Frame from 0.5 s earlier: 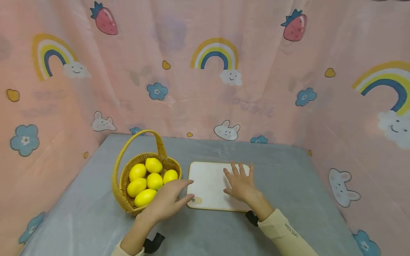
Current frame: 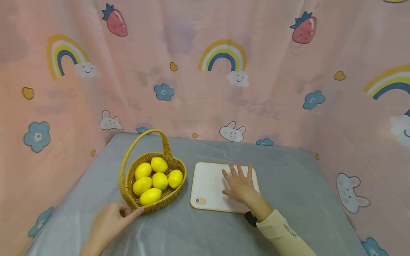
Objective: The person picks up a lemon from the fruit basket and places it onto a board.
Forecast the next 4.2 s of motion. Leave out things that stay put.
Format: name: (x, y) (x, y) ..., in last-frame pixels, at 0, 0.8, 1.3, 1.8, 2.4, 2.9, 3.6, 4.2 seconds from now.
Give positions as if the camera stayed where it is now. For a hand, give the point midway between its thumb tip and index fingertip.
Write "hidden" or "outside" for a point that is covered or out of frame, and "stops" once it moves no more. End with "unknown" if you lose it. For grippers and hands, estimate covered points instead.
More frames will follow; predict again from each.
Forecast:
yellow lemon: (175, 178) (175, 178) (175, 178) (173, 178) (176, 180) (176, 179) (176, 180) (184, 167)
left hand: (145, 211) (147, 197) (147, 197) (146, 194) (145, 193) (145, 193) (145, 193) (147, 198)
right hand: (228, 180) (206, 169) (180, 172) (171, 176) (173, 178) (176, 180) (175, 183) (185, 168)

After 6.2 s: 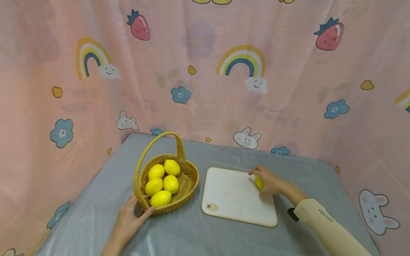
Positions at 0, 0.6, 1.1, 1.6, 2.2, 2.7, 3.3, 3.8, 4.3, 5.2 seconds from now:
left hand: (159, 200) (159, 200) (159, 200) (159, 200) (157, 195) stops
right hand: (259, 182) (259, 179) (259, 178) (240, 172) (194, 175) (174, 179) (175, 186) (176, 188) (178, 191) (184, 188)

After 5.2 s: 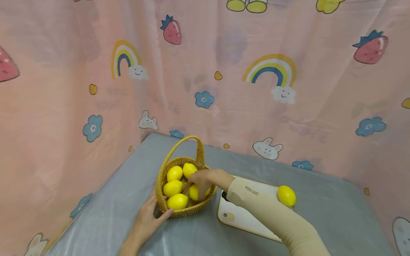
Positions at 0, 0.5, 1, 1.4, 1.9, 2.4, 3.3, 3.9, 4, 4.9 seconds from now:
yellow lemon: (196, 192) (221, 181) (260, 187) (269, 193) stops
left hand: (175, 196) (177, 199) (177, 200) (178, 203) (178, 204) (178, 204) (175, 198) stops
right hand: (202, 193) (220, 182) (260, 187) (269, 191) (269, 193) (261, 175) (189, 163) (173, 183) (173, 184) (175, 187)

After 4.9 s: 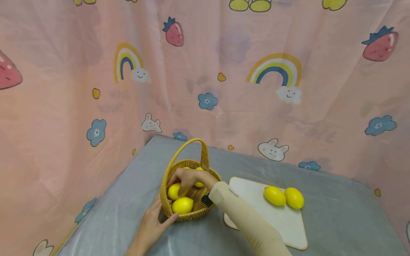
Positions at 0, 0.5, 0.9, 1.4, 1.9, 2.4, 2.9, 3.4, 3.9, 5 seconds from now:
yellow lemon: (177, 191) (186, 178) (213, 168) (246, 172) (254, 188) (254, 192) stops
right hand: (179, 190) (188, 176) (215, 166) (247, 168) (255, 185) (255, 188) (254, 187) (246, 176) (214, 173) (184, 198)

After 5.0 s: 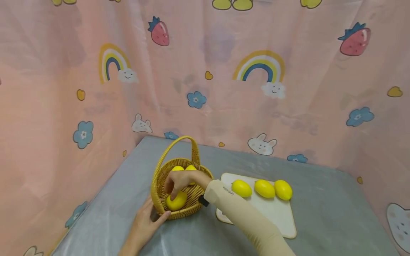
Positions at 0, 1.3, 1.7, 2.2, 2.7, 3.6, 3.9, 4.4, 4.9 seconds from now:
yellow lemon: (176, 201) (179, 195) (201, 182) (249, 181) (277, 203) (286, 214) (286, 213) (286, 204) (286, 204)
right hand: (174, 195) (179, 193) (201, 179) (248, 178) (276, 198) (282, 208) (282, 208) (279, 184) (230, 172)

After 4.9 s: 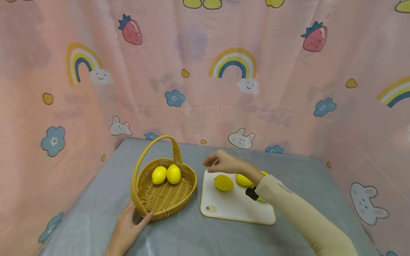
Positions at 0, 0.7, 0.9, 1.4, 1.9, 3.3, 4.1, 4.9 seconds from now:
yellow lemon: (174, 174) (173, 175) (173, 176) (173, 176) (173, 177) (184, 174) (243, 188) (247, 203)
right hand: (211, 168) (177, 175) (177, 176) (172, 175) (170, 175) (182, 175) (240, 186) (246, 203)

